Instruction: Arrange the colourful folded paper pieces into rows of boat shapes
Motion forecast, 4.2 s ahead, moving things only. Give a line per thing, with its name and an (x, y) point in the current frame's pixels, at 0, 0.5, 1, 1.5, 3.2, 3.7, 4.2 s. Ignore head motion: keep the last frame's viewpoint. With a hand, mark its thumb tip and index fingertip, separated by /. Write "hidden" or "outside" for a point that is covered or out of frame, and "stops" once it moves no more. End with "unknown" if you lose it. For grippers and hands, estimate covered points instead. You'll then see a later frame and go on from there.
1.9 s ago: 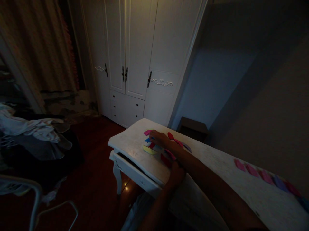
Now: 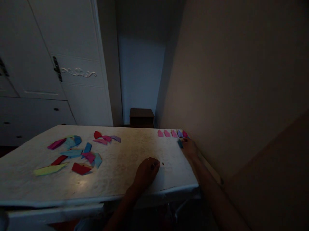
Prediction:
light blue paper boat: (73, 153) (73, 153) (73, 153) (73, 153) (77, 154) (75, 156) (72, 146)
left hand: (157, 164)/(159, 165) (157, 166)/(160, 167) (158, 166)/(161, 167) (158, 167)/(160, 168) (67, 158)/(73, 154) (62, 162)/(71, 157) (60, 150)/(64, 150)
right hand: (182, 140)/(181, 140) (174, 145)/(178, 143) (176, 143)/(180, 141) (167, 147)/(169, 151) unknown

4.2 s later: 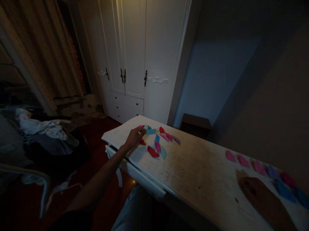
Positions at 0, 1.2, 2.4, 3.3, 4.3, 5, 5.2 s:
light blue paper boat: (151, 132) (177, 152) (264, 181) (266, 180) stops
left hand: (146, 132)/(147, 133) (175, 142)/(178, 149) (255, 176)/(261, 177) (267, 184)/(268, 181) (229, 171)/(232, 169) (176, 166)/(180, 166) (174, 164)/(179, 164)

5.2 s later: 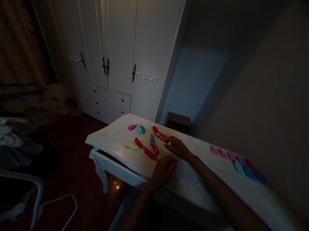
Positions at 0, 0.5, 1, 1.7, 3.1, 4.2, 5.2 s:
light blue paper boat: (140, 130) (139, 130) (137, 131) (184, 144) (229, 160) (228, 163) (228, 163)
left hand: (175, 164)/(179, 163) (176, 164)/(181, 164) (174, 166)/(178, 167) (176, 162)/(178, 163) (203, 174)/(204, 175) (197, 176)/(198, 176) (129, 130)/(127, 125)
right hand: (165, 145)/(164, 142) (139, 135)/(138, 129) (138, 131)/(138, 132) (193, 143)/(187, 144) (228, 169)/(226, 161) (214, 173)/(209, 170) (213, 175)/(209, 173)

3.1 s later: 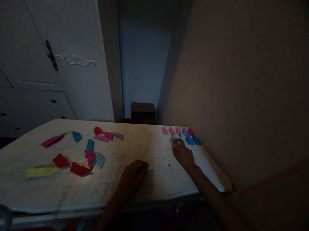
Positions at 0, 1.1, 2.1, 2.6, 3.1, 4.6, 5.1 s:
magenta paper boat: (53, 141) (53, 141) (53, 143) (53, 150) (75, 153) (167, 140) (167, 140)
left hand: (146, 167)/(149, 167) (138, 175)/(141, 172) (45, 149)/(41, 143) (51, 151)/(46, 144) (65, 159)/(68, 150) (164, 145)/(166, 144) (164, 146)/(165, 145)
right hand: (174, 147)/(173, 140) (160, 158)/(158, 156) (161, 160)/(160, 158) (161, 160)/(160, 158) (160, 160)/(159, 159) stops

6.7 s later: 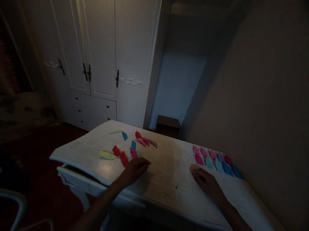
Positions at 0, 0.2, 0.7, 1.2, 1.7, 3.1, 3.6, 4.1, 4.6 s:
red paper boat: (138, 135) (138, 135) (138, 135) (138, 135) (137, 135) (188, 150) (189, 151) stops
left hand: (147, 166)/(151, 165) (141, 161)/(144, 160) (144, 182)/(149, 183) (143, 179)/(142, 181) (142, 173)/(139, 176) (176, 181)/(180, 182) stops
right hand: (194, 174)/(190, 174) (191, 172)/(189, 172) (151, 158)/(151, 156) (132, 156)/(131, 150) (136, 138)/(138, 136) (187, 154)/(188, 149) (183, 157)/(185, 152) (183, 157)/(187, 152) (178, 161)/(182, 172)

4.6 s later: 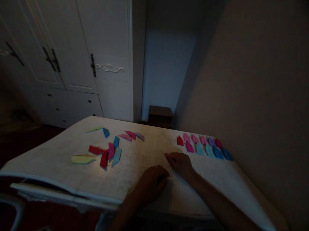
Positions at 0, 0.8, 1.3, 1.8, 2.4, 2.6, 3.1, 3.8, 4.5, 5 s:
long red folded paper: (104, 159) (104, 159) (103, 158) (105, 158) (103, 159) (99, 161) (94, 166) (142, 161) (218, 166) (231, 165)
magenta folded paper: (111, 151) (111, 151) (111, 151) (111, 151) (111, 151) (106, 153) (113, 163) stops
left hand: (164, 179)/(169, 178) (152, 179)/(160, 176) (106, 164)/(106, 159) (101, 167)/(103, 164) (97, 166)/(98, 160) (91, 166)/(95, 163) (81, 162)/(84, 157) (134, 159)/(131, 155) (216, 164)/(209, 164) (225, 162)/(225, 164)
right hand: (166, 154)/(171, 164) (163, 163)/(175, 172) (163, 165)/(174, 173) (164, 165)/(175, 172) (164, 165)/(174, 173) (164, 165)/(174, 173) (164, 166)/(174, 173) (163, 167)/(171, 175) (186, 195)/(190, 203) (211, 181)/(221, 198)

